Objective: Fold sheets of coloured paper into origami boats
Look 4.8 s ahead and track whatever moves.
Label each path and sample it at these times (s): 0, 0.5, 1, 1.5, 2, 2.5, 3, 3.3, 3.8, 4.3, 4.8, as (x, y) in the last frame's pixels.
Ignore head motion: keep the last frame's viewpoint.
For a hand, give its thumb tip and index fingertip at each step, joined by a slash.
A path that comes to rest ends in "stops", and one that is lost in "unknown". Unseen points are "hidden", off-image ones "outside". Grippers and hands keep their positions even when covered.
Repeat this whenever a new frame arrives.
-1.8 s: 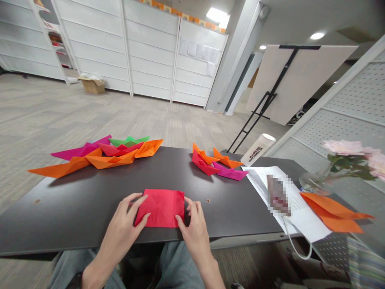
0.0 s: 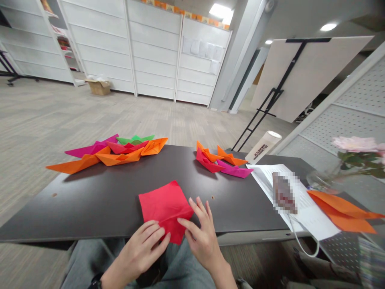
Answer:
red origami paper: (166, 210) (163, 208) (163, 200) (168, 210) (171, 208) (171, 205) (171, 205) (172, 205) (172, 204) (170, 224) (173, 203)
left hand: (156, 240)/(170, 235) (158, 233)/(168, 224) (160, 215)/(167, 210) (145, 239)/(158, 225) (163, 204)/(170, 199) (165, 220)/(173, 208) (166, 221)/(176, 207) (166, 220)/(175, 207) (164, 221)/(168, 212) (143, 238)/(158, 226) (149, 196)/(150, 191)
right hand: (193, 224)/(179, 218) (185, 242)/(177, 226) (187, 208)/(181, 202) (178, 229)/(173, 214) (179, 227)/(173, 215) (179, 224)/(173, 216) (182, 194)/(178, 184) (183, 194)/(179, 196) (178, 218)/(170, 206) (193, 241)/(186, 219) (198, 200)/(193, 192)

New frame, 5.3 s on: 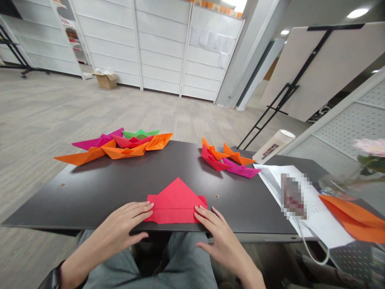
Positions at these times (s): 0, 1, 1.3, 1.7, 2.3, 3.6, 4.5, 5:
left hand: (145, 229)/(154, 212) (171, 229)/(180, 210) (166, 213)/(173, 201) (165, 204)/(167, 194) (163, 206)/(165, 197) (163, 206)/(161, 209) (163, 204)/(161, 203) (171, 206)/(172, 187)
right hand: (200, 237)/(194, 216) (177, 230)/(173, 208) (205, 231)/(199, 210) (212, 213)/(208, 203) (202, 216)/(200, 201) (202, 216)/(199, 212) (206, 219)/(200, 221) (199, 213)/(199, 208)

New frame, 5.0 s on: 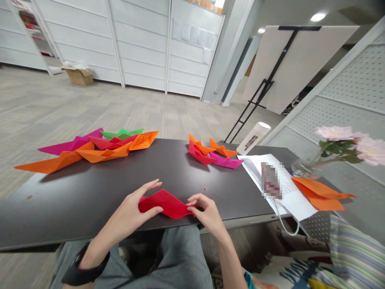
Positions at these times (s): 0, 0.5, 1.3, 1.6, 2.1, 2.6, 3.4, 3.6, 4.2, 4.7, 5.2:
red origami paper: (165, 204) (171, 208) (168, 202) (168, 203) (167, 199) (167, 199) (169, 191) (169, 191) (169, 190) stops
left hand: (158, 204)/(159, 185) (163, 191)/(163, 190) (163, 191)/(164, 181) (163, 192)/(163, 181) (162, 191)/(163, 188) (158, 207)/(159, 194) (141, 198)/(143, 195) (144, 198)/(144, 198) (143, 194)/(141, 202) (141, 190)/(137, 185) (140, 193)/(141, 197)
right hand: (188, 207)/(187, 202) (190, 210)/(186, 204) (188, 209)/(186, 213) (187, 208)/(189, 205) (184, 212)/(184, 213) (190, 197)/(191, 194) (193, 199)/(189, 204) (193, 199)/(188, 204) (190, 197)/(188, 195) (189, 194)/(187, 196) (189, 193)/(188, 194)

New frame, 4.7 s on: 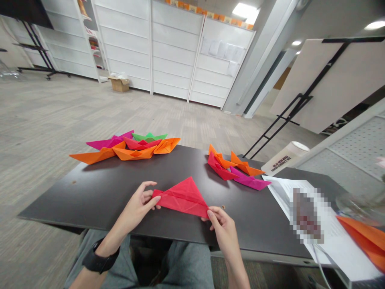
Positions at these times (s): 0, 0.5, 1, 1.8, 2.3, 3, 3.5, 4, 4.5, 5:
red origami paper: (185, 199) (186, 198) (186, 199) (188, 201) (188, 199) (171, 204) (176, 212) (177, 213) (171, 204) (176, 208)
left hand: (161, 195)/(158, 188) (160, 198)/(160, 202) (163, 202)/(159, 200) (164, 203)/(161, 204) (165, 200)/(161, 199) (175, 211)/(173, 208) (179, 207)/(176, 199) (179, 205)/(173, 195) (171, 204)/(169, 194) (167, 204)/(166, 196)
right hand: (208, 210)/(204, 211) (208, 209)/(205, 209) (205, 211)/(204, 210) (208, 209)/(205, 211) (211, 208)/(206, 212) (204, 212)/(193, 218) (173, 227)/(169, 222) (180, 219)/(168, 230) (177, 215)/(178, 197) (184, 210)/(181, 192)

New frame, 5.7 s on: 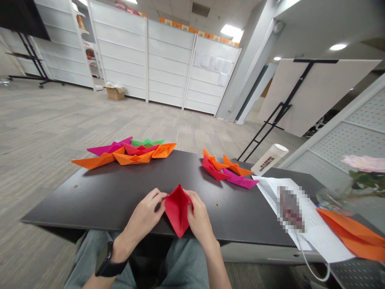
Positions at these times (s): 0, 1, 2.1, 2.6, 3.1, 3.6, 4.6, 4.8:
red origami paper: (178, 210) (176, 220) (168, 210) (175, 220) (177, 216) (180, 214) (174, 216) (172, 208)
left hand: (162, 201)/(169, 199) (164, 204)/(167, 206) (164, 219)/(168, 216) (158, 241)/(167, 223) (167, 220)/(173, 215) (171, 239)/(181, 216) (158, 231)/(150, 234) (173, 216)/(170, 222)
right hand: (191, 205)/(181, 192) (188, 211)/(182, 205) (184, 249)/(181, 225) (197, 232)/(177, 226) (186, 227)/(180, 230) (187, 220)/(179, 212) (186, 227)/(181, 224) (183, 219)/(177, 215)

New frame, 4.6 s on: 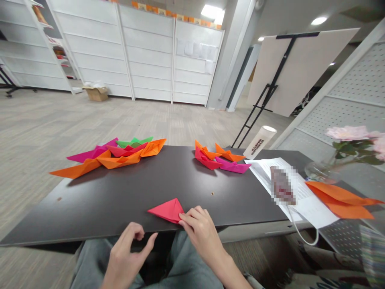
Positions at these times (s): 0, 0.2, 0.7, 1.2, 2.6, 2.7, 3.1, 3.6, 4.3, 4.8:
red origami paper: (169, 211) (166, 204) (172, 205) (169, 211) (171, 170) (171, 170) (169, 171) (171, 172) stops
left hand: (153, 229)/(146, 233) (167, 212)/(165, 218) (159, 207)/(166, 201) (149, 223)/(169, 218) (173, 165)/(171, 159) (173, 168)/(170, 164) (172, 168)/(169, 165) (172, 168)/(172, 164) (173, 164)/(174, 163) (171, 161)/(169, 167)
right hand: (182, 220)/(177, 218) (177, 213)/(171, 211) (186, 207)/(179, 197) (186, 223)/(170, 213) (174, 161)/(175, 165) (174, 162)/(174, 166) (176, 163)/(174, 168) (176, 163)/(174, 166) (177, 166)/(175, 165) (179, 164)/(176, 166)

